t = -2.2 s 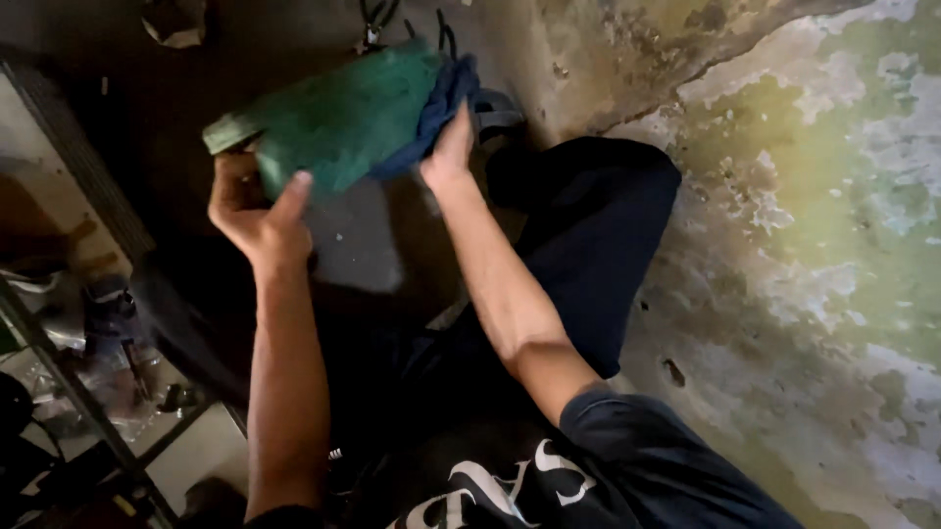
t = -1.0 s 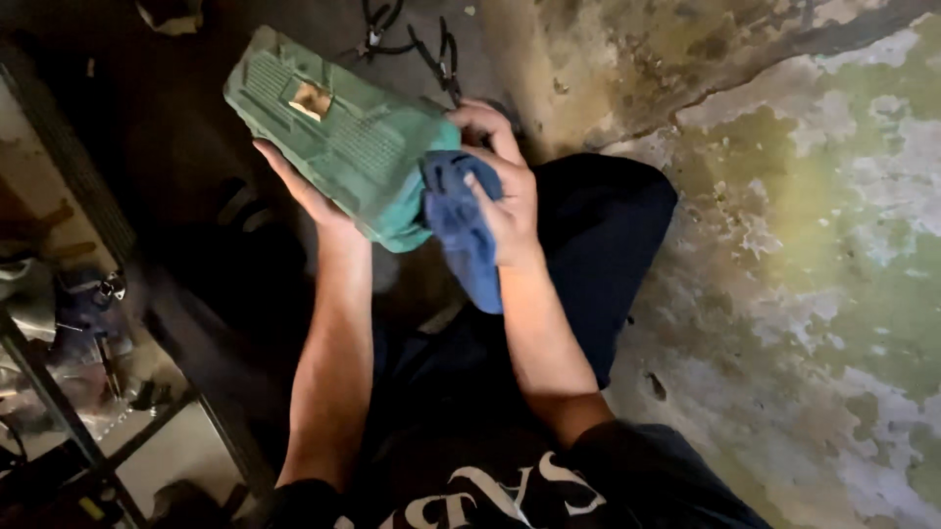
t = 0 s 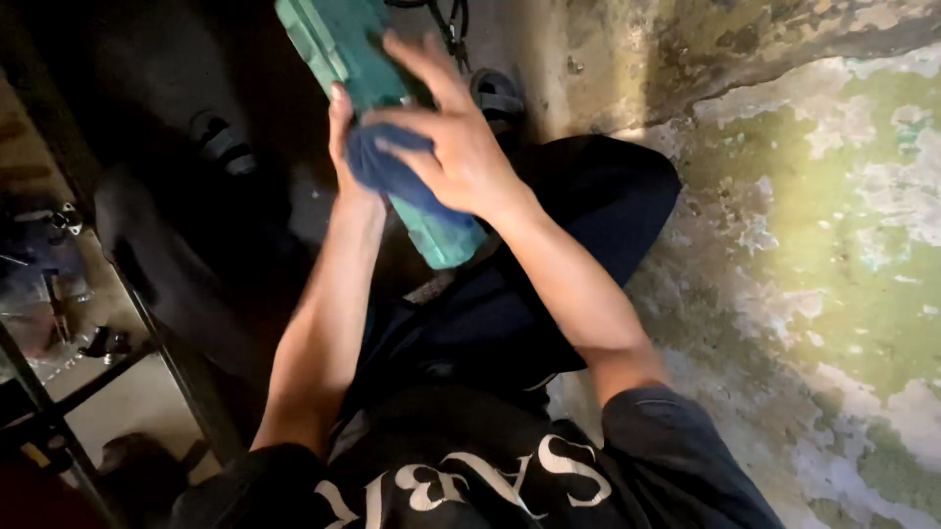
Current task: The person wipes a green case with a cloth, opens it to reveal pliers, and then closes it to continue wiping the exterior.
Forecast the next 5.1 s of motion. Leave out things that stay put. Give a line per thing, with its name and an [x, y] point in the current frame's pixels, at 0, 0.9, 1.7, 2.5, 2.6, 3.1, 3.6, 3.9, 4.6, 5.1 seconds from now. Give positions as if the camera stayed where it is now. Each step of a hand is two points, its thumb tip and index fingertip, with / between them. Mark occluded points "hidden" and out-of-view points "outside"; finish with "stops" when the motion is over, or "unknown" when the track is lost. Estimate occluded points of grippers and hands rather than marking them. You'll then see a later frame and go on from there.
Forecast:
green plastic tool case: [375, 118] [389, 143] [406, 120] [410, 145] [415, 145] [409, 165] [401, 170] [396, 158] [389, 155] [367, 110]
blue cloth: [394, 165] [376, 103] outside [532, 50] [556, 39] [527, 72] [508, 75] [489, 75] [492, 77] [474, 97]
left hand: [330, 95]/[377, 80] [332, 97]/[387, 91] [405, 142]/[388, 50] [423, 148]/[415, 84] [421, 145]/[414, 78] [423, 152]/[419, 85] [424, 147]/[413, 90] [415, 134]/[396, 81] [406, 140]/[389, 73] [391, 106]/[337, 22]
right hand: [385, 143]/[372, 112] [389, 112]/[383, 80] outside [527, 76]/[534, 12] [543, 55]/outside [499, 95]/[508, 34] [480, 83]/[490, 39] [474, 88]/[484, 51] [470, 77]/[483, 35] [480, 95]/[471, 78]

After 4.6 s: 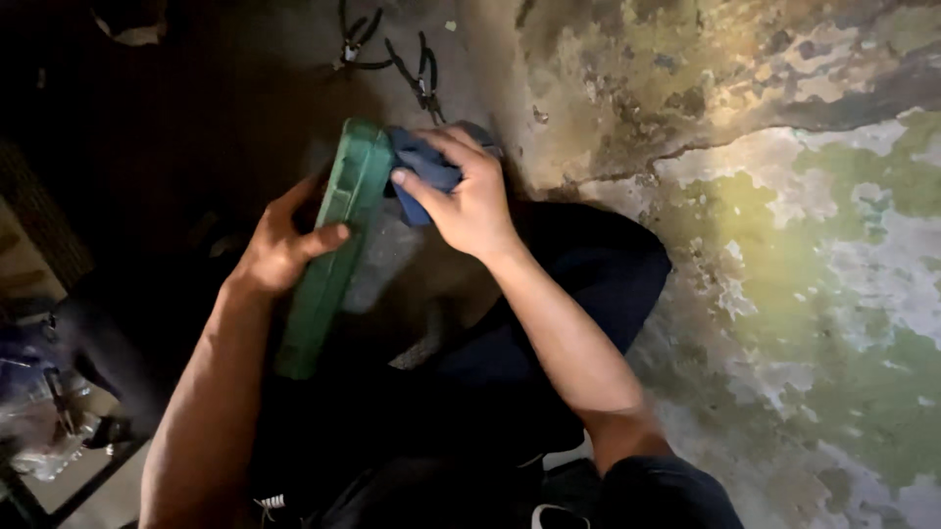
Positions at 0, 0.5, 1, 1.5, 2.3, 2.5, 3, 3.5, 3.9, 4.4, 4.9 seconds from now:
green plastic tool case: [335, 247] [311, 207] [267, 202] [265, 207] [316, 215] [309, 207] [298, 214] [316, 217] [339, 223] [315, 227] [334, 228]
blue cloth: [422, 173] [414, 186] [413, 181] [439, 161] [543, 74] [485, 52] [479, 98] [434, 155] [402, 148] [398, 192] [417, 120]
left hand: [347, 235]/[334, 167] [332, 202]/[278, 129] [275, 183]/[206, 121] [272, 196]/[204, 129] [334, 198]/[289, 132] [329, 198]/[277, 134] [314, 198]/[264, 127] [337, 208]/[291, 136] [348, 234]/[324, 143] [323, 211]/[302, 140] [321, 214]/[345, 173]
right hand: [399, 176]/[408, 136] [420, 184]/[410, 169] [408, 175]/[408, 174] [444, 153]/[440, 134] [593, 73]/[588, 63] [539, 39]/[537, 34] [502, 105]/[503, 75] [441, 152]/[439, 140] [401, 162]/[398, 132] [400, 185]/[396, 157] [374, 152]/[379, 99]

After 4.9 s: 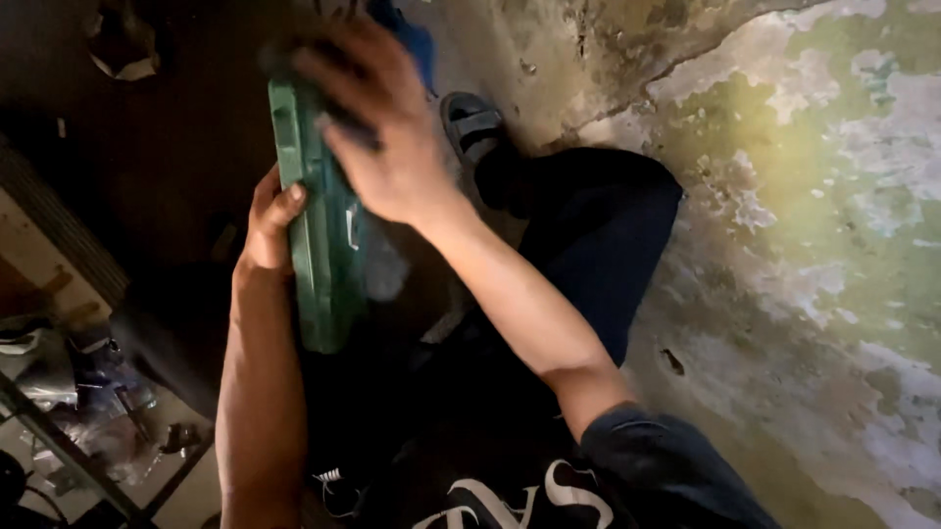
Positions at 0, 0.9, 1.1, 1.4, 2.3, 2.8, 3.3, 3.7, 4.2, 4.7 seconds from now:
green plastic tool case: [319, 209] [327, 217] [322, 218] [317, 218] [294, 220] [285, 199] [257, 162] [204, 121] [204, 82] [194, 85]
blue cloth: [368, 73] [327, 92] [334, 79] [314, 78] [371, 80] [356, 67] [257, 90] [330, 64] [330, 174] [252, 120]
left hand: [299, 194]/[321, 152] [321, 194]/[308, 150] [319, 193]/[305, 148] [299, 194]/[312, 162] [248, 202]/[295, 162] [224, 187]/[284, 150] [187, 135]/[242, 104] [121, 94]/[197, 55] [176, 56]/[141, 24] [152, 59]/[95, 48]
right hand: [332, 118]/[323, 59] [321, 99]/[322, 87] [330, 86]/[335, 79] [323, 74]/[326, 66] [350, 68]/[353, 58] [336, 68]/[338, 47] [256, 124]/[254, 87] [311, 66]/[315, 27] [319, 177]/[325, 145] [266, 146]/[257, 122]

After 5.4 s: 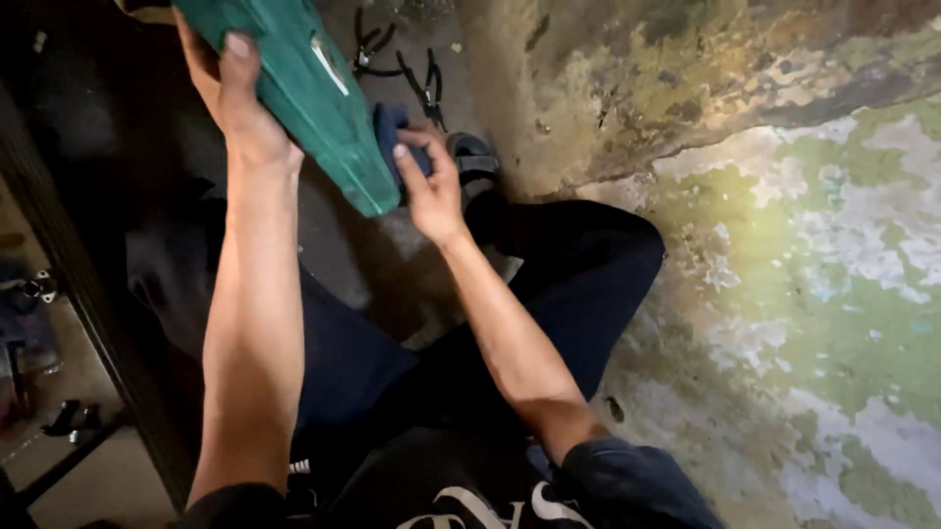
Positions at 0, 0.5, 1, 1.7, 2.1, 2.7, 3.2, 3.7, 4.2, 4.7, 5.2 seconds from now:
green plastic tool case: [294, 81] [303, 103] [359, 116] [413, 179] [416, 192] [407, 164] [405, 174] [332, 125] [268, 98] [284, 105] [272, 98]
blue cloth: [398, 144] [426, 193] [424, 70] [489, 71] [502, 97] [468, 106] [425, 212] [426, 177] [397, 160] [415, 157] [464, 141]
left hand: [234, 45]/outside [198, 76]/[267, 26] [292, 92]/[356, 64] [423, 170]/[421, 90] [422, 176]/[430, 123] [425, 156]/[397, 110] [397, 155]/[384, 111] [276, 90]/[261, 50] [181, 86]/[169, 62] [180, 80]/[211, 41] [133, 111]/[149, 46]
right hand: [395, 149]/[396, 137] [439, 188]/[441, 178] [424, 99]/[430, 88] [489, 88]/[494, 62] [511, 89]/[496, 65] [456, 94]/[451, 86] [454, 150]/[434, 151] [457, 143]/[449, 139] [391, 184]/[406, 151] [405, 145]/[420, 132] [514, 138]/[475, 114]

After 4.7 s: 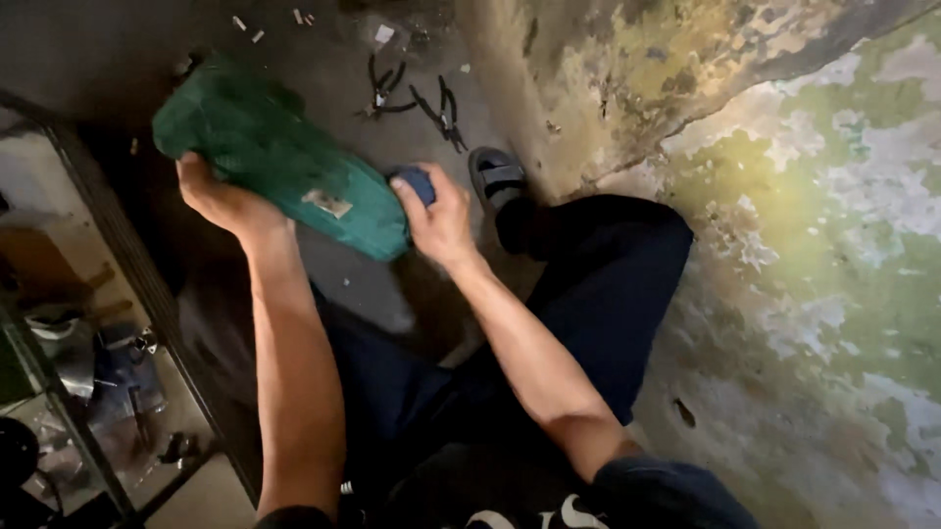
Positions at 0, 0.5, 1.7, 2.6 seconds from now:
green plastic tool case: [282, 162] [278, 155] [316, 147] [413, 110]
blue cloth: [413, 187] [460, 161] [455, 170] [454, 124]
left hand: [186, 158]/[209, 118] [159, 191]/[165, 132] [265, 148]/[318, 111] [383, 145]/[382, 119]
right hand: [399, 177]/[415, 161] [509, 149]/[467, 133] [532, 147]/[464, 131] [460, 135]/[458, 124]

